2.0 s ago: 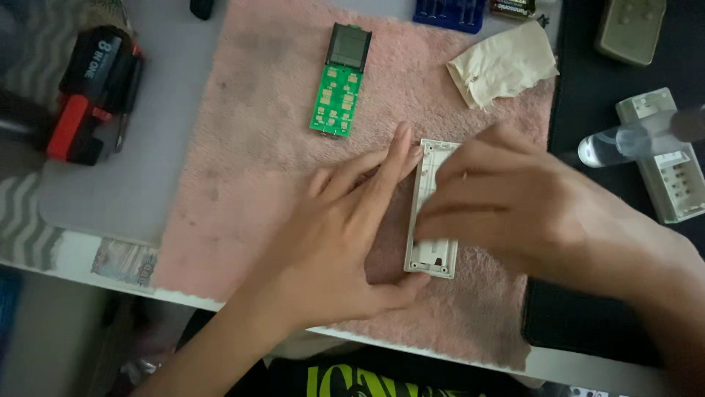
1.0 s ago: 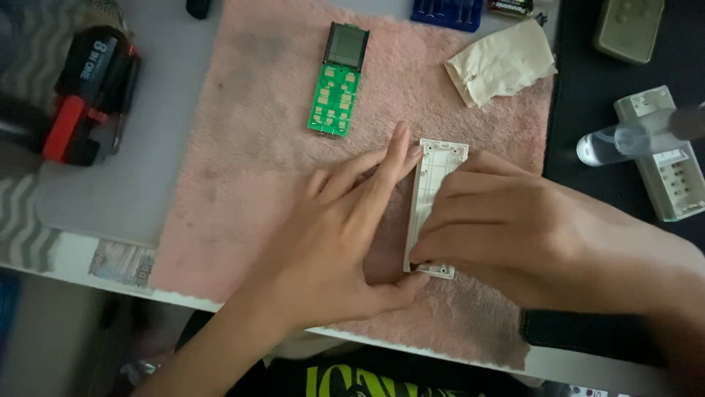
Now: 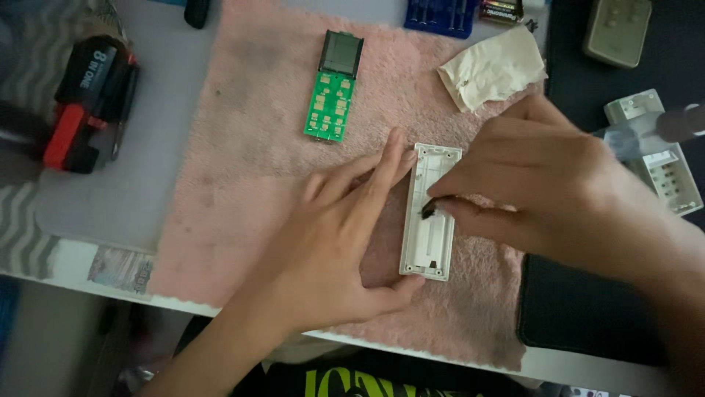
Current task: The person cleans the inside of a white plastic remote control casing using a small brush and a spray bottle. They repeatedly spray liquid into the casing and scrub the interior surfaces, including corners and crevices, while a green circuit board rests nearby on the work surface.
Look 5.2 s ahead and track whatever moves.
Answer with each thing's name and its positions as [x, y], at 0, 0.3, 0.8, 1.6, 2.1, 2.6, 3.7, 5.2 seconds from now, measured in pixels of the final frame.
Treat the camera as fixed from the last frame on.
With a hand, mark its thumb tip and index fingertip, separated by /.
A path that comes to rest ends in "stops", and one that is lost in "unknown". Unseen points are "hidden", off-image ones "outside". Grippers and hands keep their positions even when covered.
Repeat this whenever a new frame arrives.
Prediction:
small black brush: [434, 205] [433, 203] [449, 246] [446, 250] [444, 254] [448, 256] [455, 230] [466, 194]
left hand: [420, 283]/[397, 138] [419, 285]/[396, 137] [422, 278]/[400, 137] [421, 281]/[405, 137] [430, 277]/[401, 134] [421, 283]/[400, 134] [420, 281]/[412, 137] [425, 280]/[423, 149]
right hand: [442, 203]/[439, 197] [440, 202]/[441, 196] [453, 260]/[459, 253] [467, 269]/[442, 269] [463, 288]/[438, 266] [465, 273]/[456, 260] [467, 250]/[459, 227] [470, 201]/[473, 178]

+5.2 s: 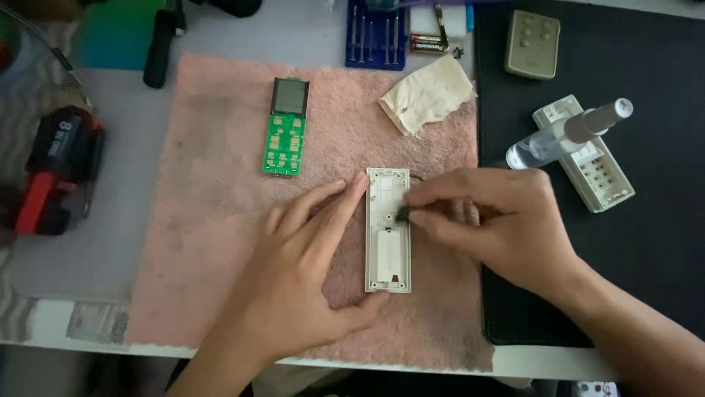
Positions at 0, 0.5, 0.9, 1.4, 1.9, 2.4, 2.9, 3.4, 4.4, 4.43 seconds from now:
white plastic remote back casing: [388, 229] [387, 234] [356, 229] [347, 235] [344, 235] [343, 235] [342, 236] [338, 237] [341, 229] [341, 230]
small black brush: [408, 213] [413, 209] [418, 204] [363, 238] [358, 245] [362, 237] [353, 239] stops
left hand: [385, 297]/[363, 177] [439, 301]/[373, 175] [324, 275]/[329, 159] [343, 263]/[323, 161] [342, 265]/[322, 161] [345, 266]/[319, 163] [346, 264]/[316, 162] [351, 265]/[316, 183] [346, 261]/[318, 168] [346, 259]/[317, 168]
right hand: [412, 218]/[411, 198] [418, 212]/[423, 195] [427, 205]/[435, 188] [379, 241]/[371, 229] [377, 262]/[370, 249] [372, 241]/[372, 241] [365, 257]/[368, 249] [359, 249]/[374, 257] [383, 242]/[359, 239] [381, 244]/[360, 236]

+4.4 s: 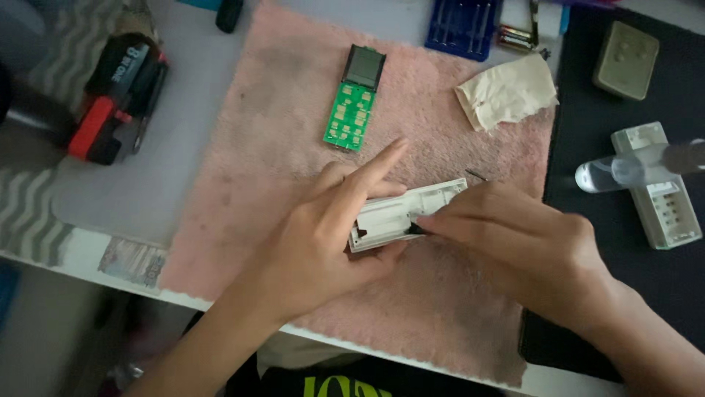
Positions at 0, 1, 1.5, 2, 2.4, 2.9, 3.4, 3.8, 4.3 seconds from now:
small black brush: [419, 228] [448, 216] [444, 222] [457, 214] [457, 215] [456, 209] [453, 212] [444, 213] [437, 208]
right hand: [449, 238]/[427, 225] [449, 218]/[447, 206] [457, 212]/[432, 211] [483, 188]/[450, 201] [466, 206]/[449, 203] [452, 217]/[456, 197] [454, 205]/[477, 218] [449, 209]/[470, 226] [447, 208]/[467, 228]

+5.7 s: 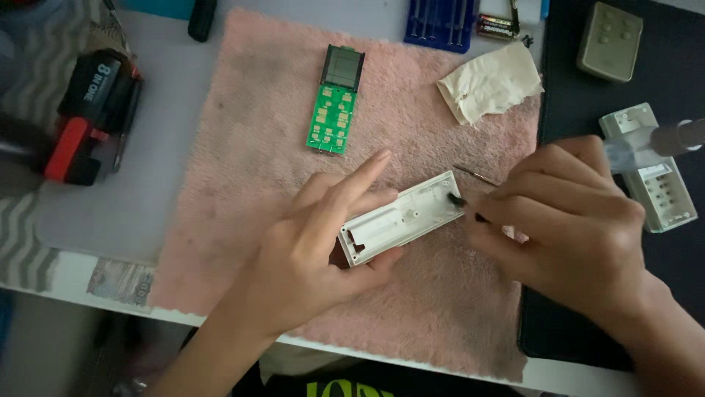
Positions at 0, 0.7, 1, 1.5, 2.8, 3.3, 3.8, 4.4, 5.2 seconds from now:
small black brush: [466, 205] [462, 205] [472, 200] [475, 201] [463, 207] [491, 205] [505, 171] [496, 186] [487, 215]
left hand: [404, 246]/[381, 160] [402, 246]/[384, 163] [399, 247]/[384, 162] [403, 243]/[386, 163] [406, 249]/[392, 165] [408, 247]/[391, 163] [404, 249]/[396, 162] [395, 240]/[391, 156] [396, 246]/[397, 163]
right hand: [468, 187]/[494, 222] [464, 203]/[467, 194] [467, 205]/[470, 189] [478, 202]/[447, 198] [466, 211]/[457, 192] [481, 208]/[485, 194] [507, 164]/[508, 160] [495, 193]/[487, 177] [482, 221]/[469, 215]

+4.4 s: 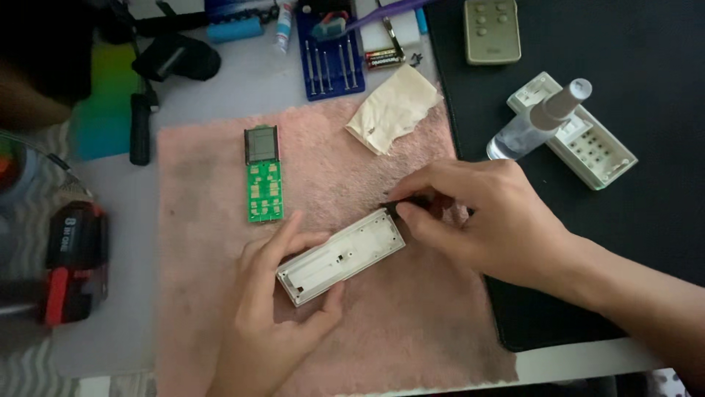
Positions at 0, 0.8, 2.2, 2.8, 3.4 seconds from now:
white plastic remote back casing: [340, 257] [339, 259] [355, 245] [331, 231] [376, 233]
small black brush: [405, 204] [414, 229] [409, 196] [396, 258] [431, 200]
left hand: [338, 280]/[298, 214] [341, 285]/[307, 217] [303, 250]/[367, 251] [302, 240]/[361, 213] [372, 250]/[357, 186]
right hand: [406, 211]/[395, 198] [411, 236]/[399, 234] [410, 216]/[409, 195] [387, 265]/[375, 249] [435, 212]/[438, 184]

